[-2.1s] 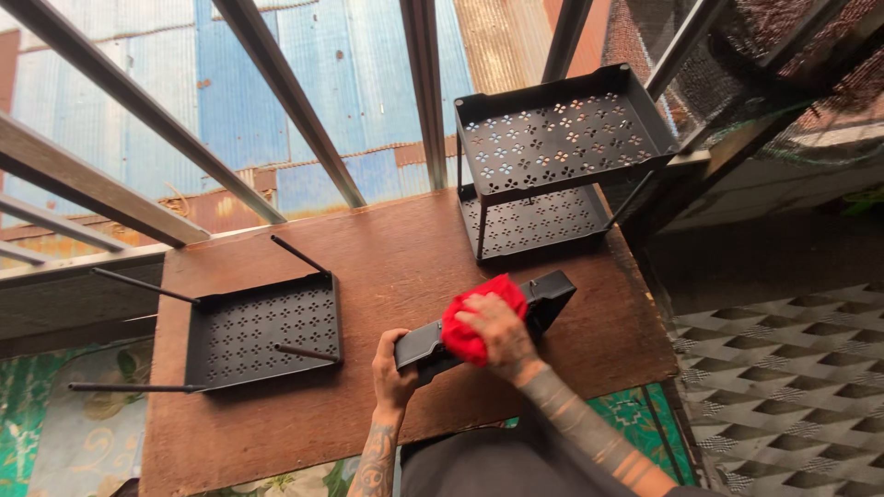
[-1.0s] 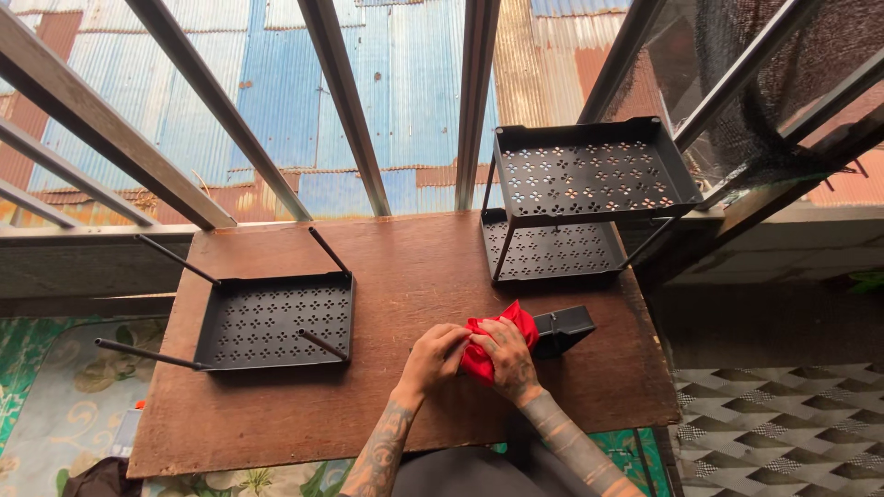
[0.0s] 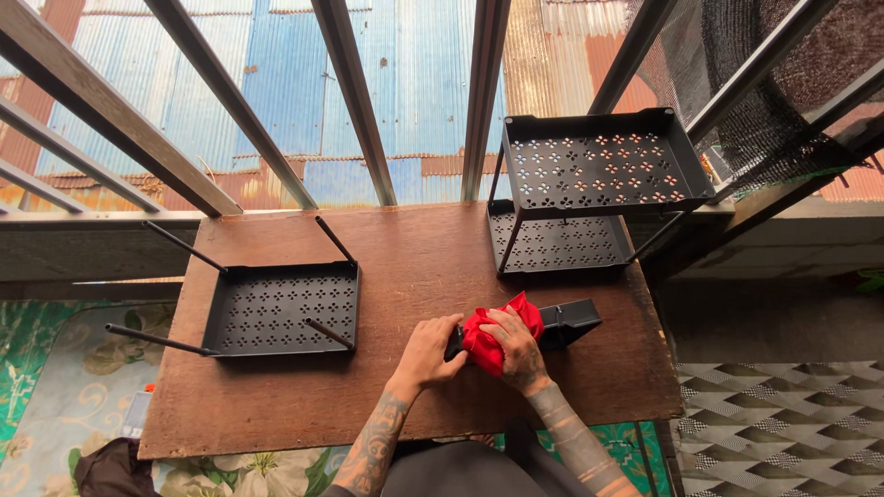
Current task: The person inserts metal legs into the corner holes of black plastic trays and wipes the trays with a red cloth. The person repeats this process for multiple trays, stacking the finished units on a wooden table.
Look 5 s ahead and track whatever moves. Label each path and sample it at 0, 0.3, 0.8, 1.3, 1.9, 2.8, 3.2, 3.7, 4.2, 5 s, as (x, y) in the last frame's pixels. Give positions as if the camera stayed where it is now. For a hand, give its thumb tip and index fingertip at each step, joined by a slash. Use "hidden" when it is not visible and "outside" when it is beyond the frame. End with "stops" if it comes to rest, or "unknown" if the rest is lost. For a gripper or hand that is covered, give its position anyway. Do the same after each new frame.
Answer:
black perforated plastic tray: (530, 331) (529, 331) (533, 329) (534, 327) (532, 329) (526, 332) (527, 332) (529, 339) (526, 335) (503, 336)
red cloth: (500, 331) (503, 330) (503, 328) (502, 327) (493, 335) (489, 339) (490, 341) (520, 336) (516, 337) (489, 337)
left hand: (463, 353)/(460, 316) (467, 351)/(462, 319) (468, 352)/(465, 326) (467, 351)/(465, 319) (462, 356)/(460, 316) (458, 356)/(454, 316) (462, 357)/(456, 321) (458, 341)/(458, 332) (457, 340)/(456, 331) (441, 361)/(429, 326)

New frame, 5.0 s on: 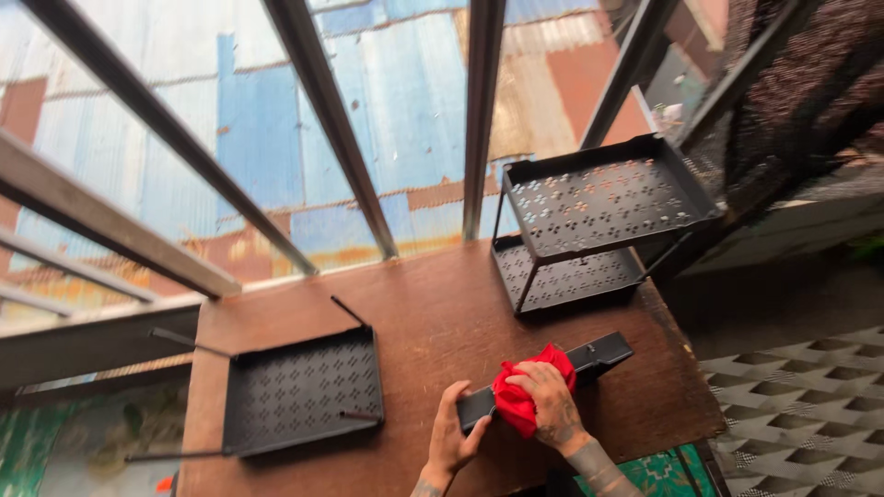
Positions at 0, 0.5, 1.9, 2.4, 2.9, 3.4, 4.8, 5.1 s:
black perforated plastic tray: (544, 381) (546, 385) (530, 393) (532, 396) (525, 387) (521, 396) (526, 397) (527, 383)
red cloth: (532, 387) (545, 382) (610, 386) (619, 379) (593, 371) (555, 360) (541, 380) (532, 376)
left hand: (486, 420)/(465, 384) (476, 414)/(471, 384) (475, 391)/(486, 359) (481, 380)/(484, 359) (482, 388)/(477, 365) (493, 388)/(465, 378) (503, 408)/(463, 380) (508, 411)/(466, 384)
right hand: (512, 401)/(510, 377) (526, 395)/(525, 369) (603, 372)/(617, 355) (618, 361)/(624, 346) (580, 365)/(590, 337) (516, 365)/(521, 338) (491, 392)/(489, 363) (488, 397)/(487, 366)

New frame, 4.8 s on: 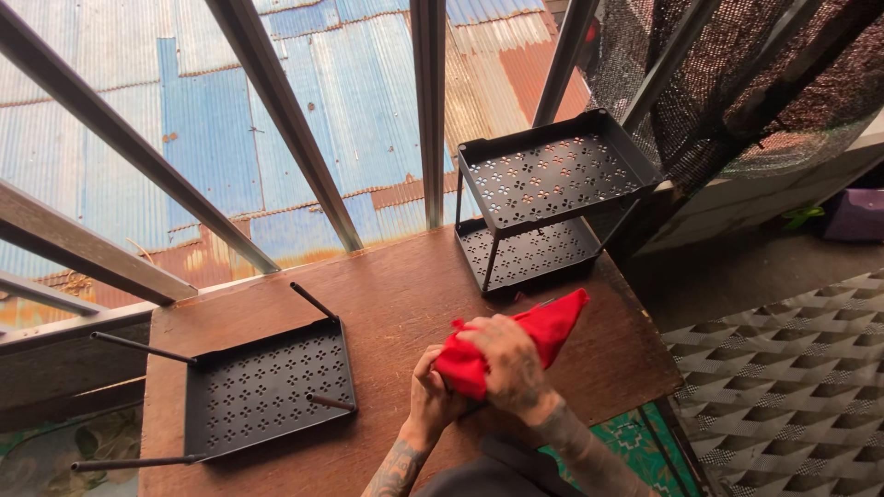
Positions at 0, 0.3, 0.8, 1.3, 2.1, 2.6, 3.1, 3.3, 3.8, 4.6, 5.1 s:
black perforated plastic tray: (497, 366) (497, 353) (500, 353) (501, 363) (516, 362) (496, 367) (487, 328) (483, 345) (479, 345) (507, 346) (495, 346)
red cloth: (508, 342) (500, 340) (505, 344) (531, 330) (545, 331) (530, 342) (643, 303) (639, 311) (601, 303) (511, 340) (533, 318)
left hand: (476, 380)/(436, 354) (482, 383)/(439, 357) (477, 376)/(441, 355) (473, 375)/(446, 356) (483, 394)/(476, 353) (503, 369)/(502, 326) (418, 342)/(417, 310) (402, 351)/(399, 334) (395, 360)/(387, 344) (501, 362)/(489, 294) (486, 352)/(484, 319)
right hand: (463, 357)/(459, 331) (460, 363)/(458, 335) (462, 359)/(462, 332) (500, 336)/(501, 306) (535, 327)/(539, 296) (523, 338)/(531, 311) (672, 291)/(666, 274) (668, 292)/(661, 281) (587, 308)/(585, 286) (486, 357)/(486, 321) (528, 327)/(530, 297)

